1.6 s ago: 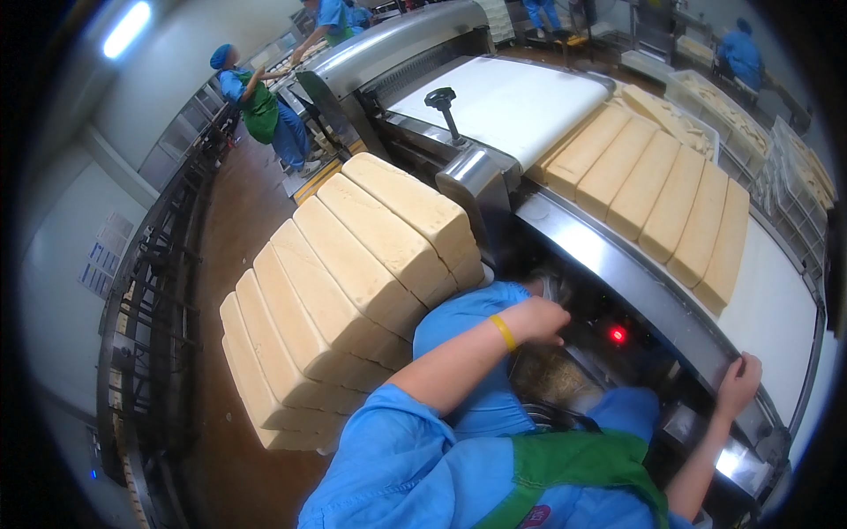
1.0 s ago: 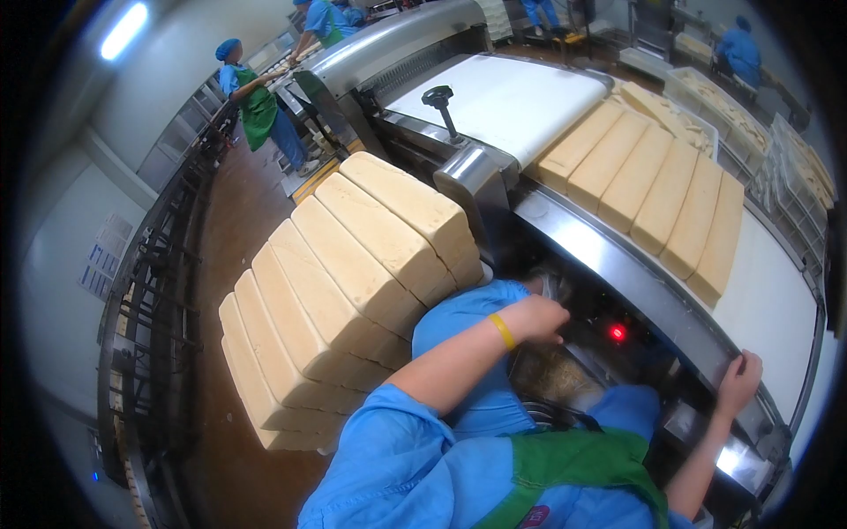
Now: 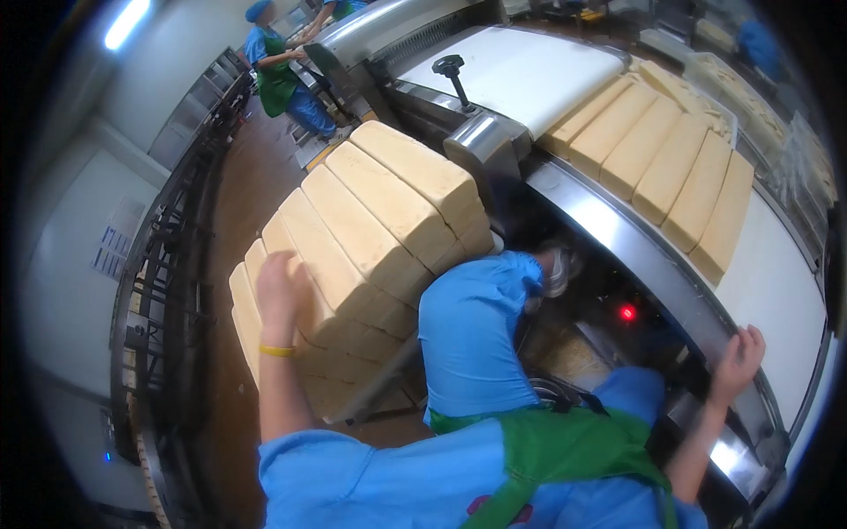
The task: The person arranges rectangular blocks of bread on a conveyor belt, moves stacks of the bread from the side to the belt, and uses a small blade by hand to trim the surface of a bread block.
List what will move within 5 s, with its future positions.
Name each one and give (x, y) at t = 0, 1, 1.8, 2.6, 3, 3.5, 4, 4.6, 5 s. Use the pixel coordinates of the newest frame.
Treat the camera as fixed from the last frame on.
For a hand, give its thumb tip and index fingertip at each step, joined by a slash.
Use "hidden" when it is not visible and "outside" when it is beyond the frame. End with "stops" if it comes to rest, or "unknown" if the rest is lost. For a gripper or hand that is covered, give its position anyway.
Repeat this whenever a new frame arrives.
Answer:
long bread loaf: (246, 317) (261, 328) (766, 223) (726, 210) (717, 207) stops
long bread loaf: (258, 278) (258, 278) hidden hidden hidden (274, 298) (276, 302) (362, 233) (528, 214)
left hand: (302, 267)/(292, 255) (250, 321)/(245, 315) (689, 323)/(685, 193) unknown
right hand: (738, 338)/(742, 331) (674, 350)/(676, 344) (666, 353)/(732, 280) unknown

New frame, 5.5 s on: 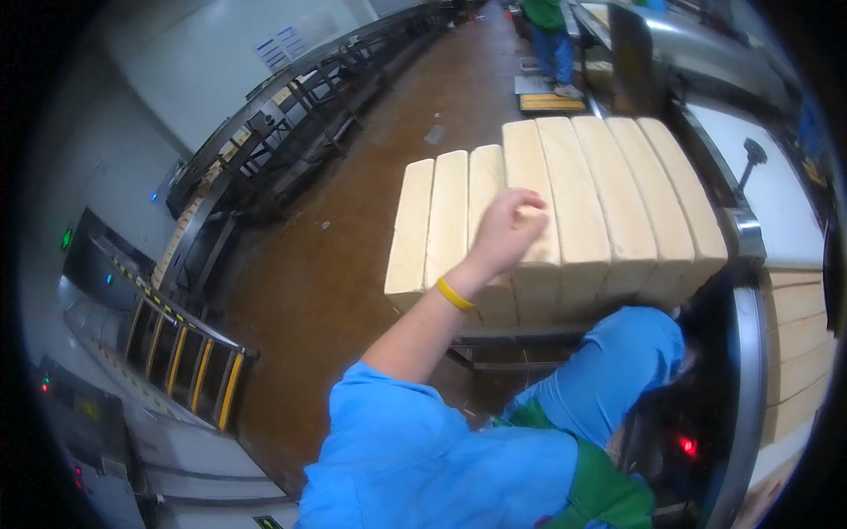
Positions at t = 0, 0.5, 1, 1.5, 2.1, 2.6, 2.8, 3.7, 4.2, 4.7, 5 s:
batch of five bread loaves: (614, 189) (614, 189) (609, 201) (588, 205) (614, 280) (787, 378) hidden hidden hidden hidden hidden
left hand: (543, 218)/(541, 205) (523, 211)/(506, 184) (514, 198)/(503, 182) (490, 167)/(509, 169) unknown

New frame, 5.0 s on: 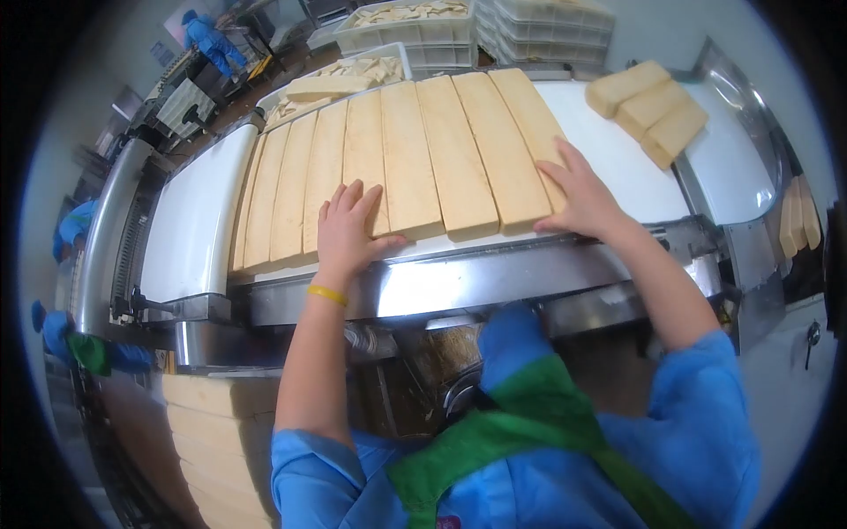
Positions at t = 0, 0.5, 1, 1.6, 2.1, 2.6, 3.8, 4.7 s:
batch of five bread loaves: (455, 155) (348, 167) stops
long bread loaf: (625, 86) (625, 86) (635, 81) (650, 130) (638, 144) (608, 148) (253, 377) (272, 370)
long bread loaf: (651, 107) (651, 107) (651, 107) (651, 107) (651, 107) (651, 107) (659, 134) (517, 146)
left hand: (402, 239)/(377, 188) (452, 233)/(442, 198) (432, 244)/(422, 211) (426, 239)/(414, 212) (420, 238)/(408, 212) (420, 236)/(408, 212) (225, 383)/(253, 352) (252, 398)/(276, 370)
right hand: (540, 227)/(542, 163) (567, 123)/(577, 103) (596, 123)/(599, 114) (638, 161)/(655, 146) (691, 178)/(653, 167) (661, 178)/(629, 171) (662, 163)/(673, 154) (536, 205)/(539, 164)

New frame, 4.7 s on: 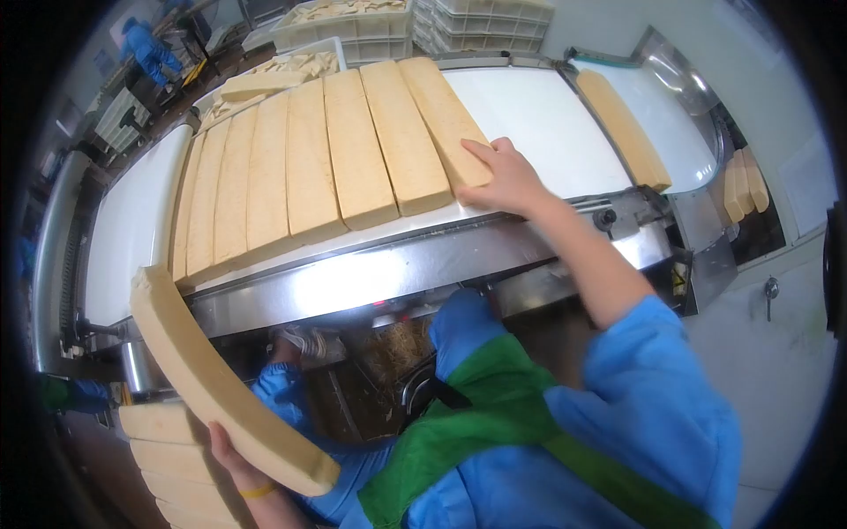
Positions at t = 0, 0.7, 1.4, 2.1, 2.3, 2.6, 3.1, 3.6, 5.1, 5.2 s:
long bread loaf: (216, 386) (225, 390) (229, 391) (225, 403) (223, 407) (228, 412) (244, 404) (245, 405) (237, 412) (238, 404)
long bread loaf: (446, 126) (378, 145) stops
long bread loaf: (623, 128) (629, 119) (468, 117) (441, 121) stops
left hand: (202, 419)/(221, 386) (206, 415)/(227, 385) (210, 415)/(230, 385) (193, 417)/(217, 388) (192, 419)/(213, 389) (185, 429)/(205, 382) (193, 423)/(249, 371) (201, 426)/(251, 370) (191, 423)/(232, 373) (195, 418)/(230, 370)
right hand: (469, 188)/(470, 147) (665, 137)/(648, 137) (481, 173)/(489, 137) (572, 209)/(578, 205) (557, 224)/(558, 213) (499, 233)/(498, 225) (266, 321)/(271, 304) (208, 284)/(221, 270) (386, 462)/(378, 450) (381, 455)/(375, 442)

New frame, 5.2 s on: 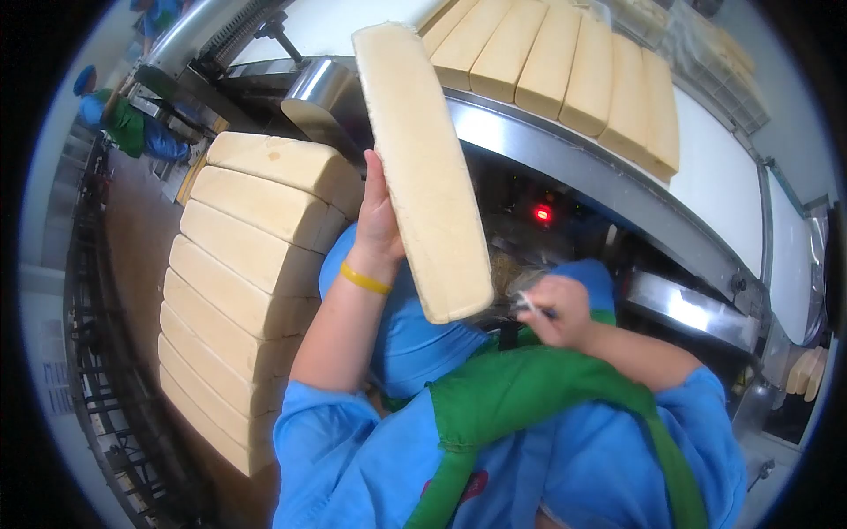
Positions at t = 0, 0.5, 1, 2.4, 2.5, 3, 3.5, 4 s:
long bread loaf: (423, 172) (457, 170) (463, 172) (445, 173) (442, 175) (428, 183) (421, 162) (464, 137)
left hand: (365, 150)/(439, 142) (429, 166)/(437, 138) (438, 170)/(439, 141) (410, 157)/(424, 133) (407, 156)/(421, 133) (376, 154)/(420, 141) (375, 171)/(407, 145) (434, 173)/(415, 140)
right hand: (514, 316)/(526, 296) (484, 98)/(500, 96) (492, 67)/(507, 64) (498, 290)/(508, 278) (500, 304)/(510, 291) (526, 342)/(528, 328) (612, 195)/(617, 181) (465, 276)/(478, 197)

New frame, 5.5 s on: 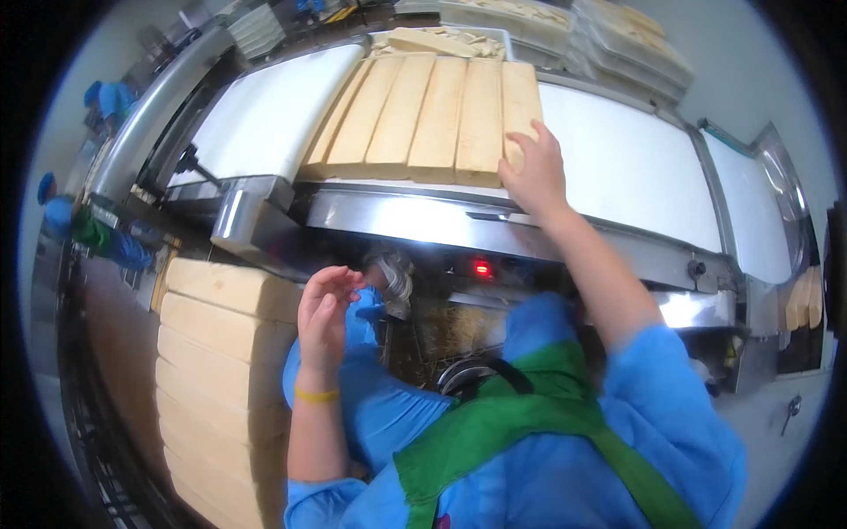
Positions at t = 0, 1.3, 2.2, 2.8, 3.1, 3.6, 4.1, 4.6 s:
long bread loaf: (521, 116) (462, 130) stops
batch of six bread loaves: (203, 421) (203, 421) (202, 465) (239, 509) (252, 507) (229, 492) (355, 222) (627, 153)
left hand: (328, 296)/(342, 266) (282, 526)/outside (226, 528)/(216, 518) outside outside outside (158, 433)/(165, 344) (550, 169)/(542, 135)
right hand: (502, 165)/(510, 139) (244, 388)/(223, 386) (239, 419)/(225, 386) (260, 430)/(275, 436) (263, 448)/(270, 446) (262, 428)/(242, 397) (660, 272)/(585, 183) (715, 174)/(719, 162)

